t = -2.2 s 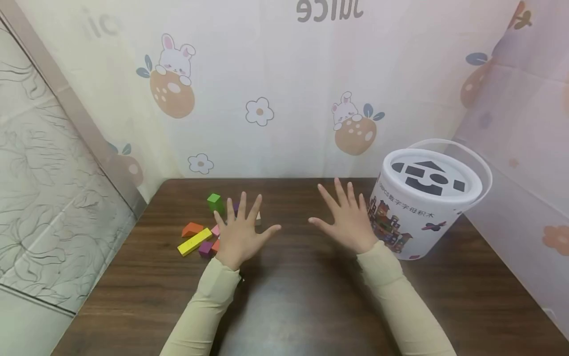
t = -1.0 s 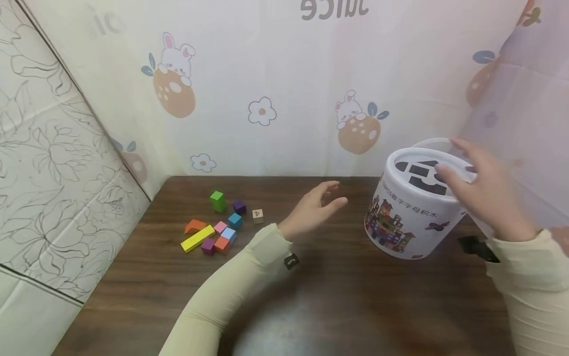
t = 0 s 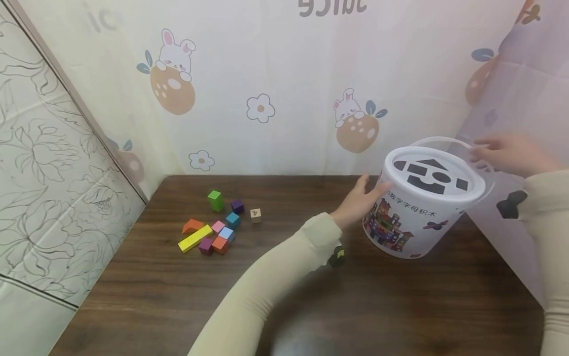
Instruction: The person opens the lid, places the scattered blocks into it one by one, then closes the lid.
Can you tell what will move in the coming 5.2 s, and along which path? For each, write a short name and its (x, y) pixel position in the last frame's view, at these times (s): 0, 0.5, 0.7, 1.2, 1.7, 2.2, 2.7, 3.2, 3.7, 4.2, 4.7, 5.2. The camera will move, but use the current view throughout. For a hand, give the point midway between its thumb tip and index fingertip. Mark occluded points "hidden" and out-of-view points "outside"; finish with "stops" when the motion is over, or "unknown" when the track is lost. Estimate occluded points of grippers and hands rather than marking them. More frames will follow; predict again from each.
white toy block bucket: (415, 214) (416, 213) (414, 212) (410, 209) (407, 208) (406, 200) (373, 219) (325, 236) (313, 241) stops
white shape-sorter lid: (433, 175) (433, 175) (432, 174) (430, 173) (428, 173) (425, 163) (388, 177) (333, 197) (320, 202) stops
left hand: (388, 177) (400, 177) (402, 175) (401, 174) (402, 175) (400, 172) (358, 165) (309, 178) (294, 185) (291, 188) stops
right hand: (486, 145) (480, 145) (474, 144) (458, 131) (443, 132) (442, 117) (399, 127) (335, 155) (319, 162) (337, 158) (345, 161) (340, 182)

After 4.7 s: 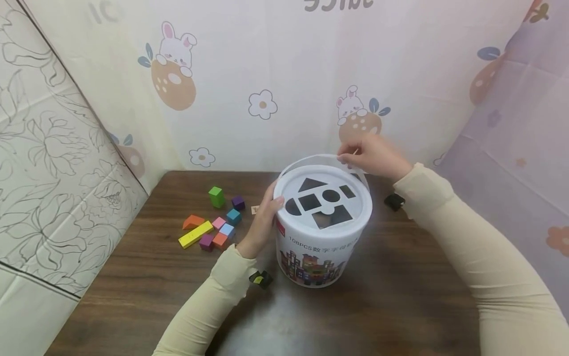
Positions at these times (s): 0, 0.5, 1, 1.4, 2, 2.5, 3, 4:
right hand: (348, 159) (342, 181) unknown

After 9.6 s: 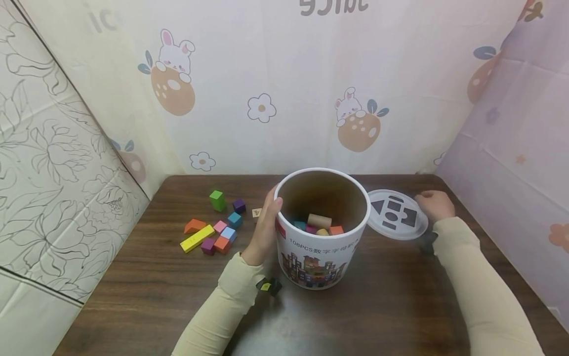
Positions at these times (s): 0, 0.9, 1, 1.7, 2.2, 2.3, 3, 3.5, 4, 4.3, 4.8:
natural wooden number cube: (257, 215) (257, 215) (257, 215) (257, 215) (257, 215) (257, 215) hidden hidden (260, 202) (259, 186) (292, 177)

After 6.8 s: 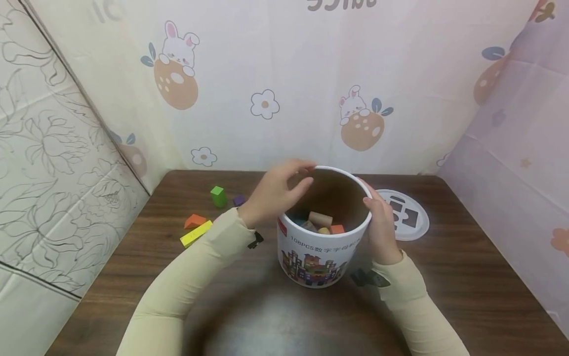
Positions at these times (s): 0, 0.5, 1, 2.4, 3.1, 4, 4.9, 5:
teal cube: (236, 216) (236, 216) (237, 217) (248, 185) (305, 184) hidden hidden hidden
left hand: (322, 175) (258, 177) (247, 208) (262, 186) (319, 185) (346, 204) (283, 175) (270, 180)

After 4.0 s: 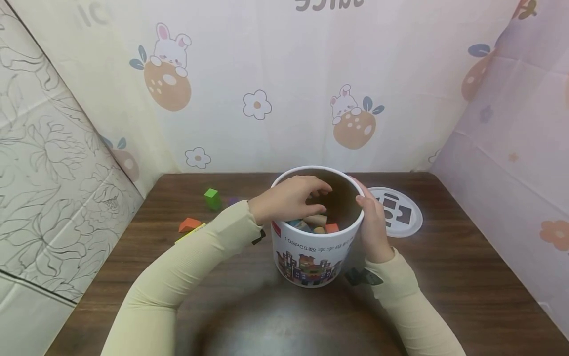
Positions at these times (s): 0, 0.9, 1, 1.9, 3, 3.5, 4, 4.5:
light blue cube: (222, 230) (222, 230) (222, 230) (225, 229) (235, 196) (275, 185) (300, 194) (317, 227)
left hand: (337, 202) (273, 173) (262, 179) (235, 231) (248, 194) (287, 184) (315, 195) (318, 198)

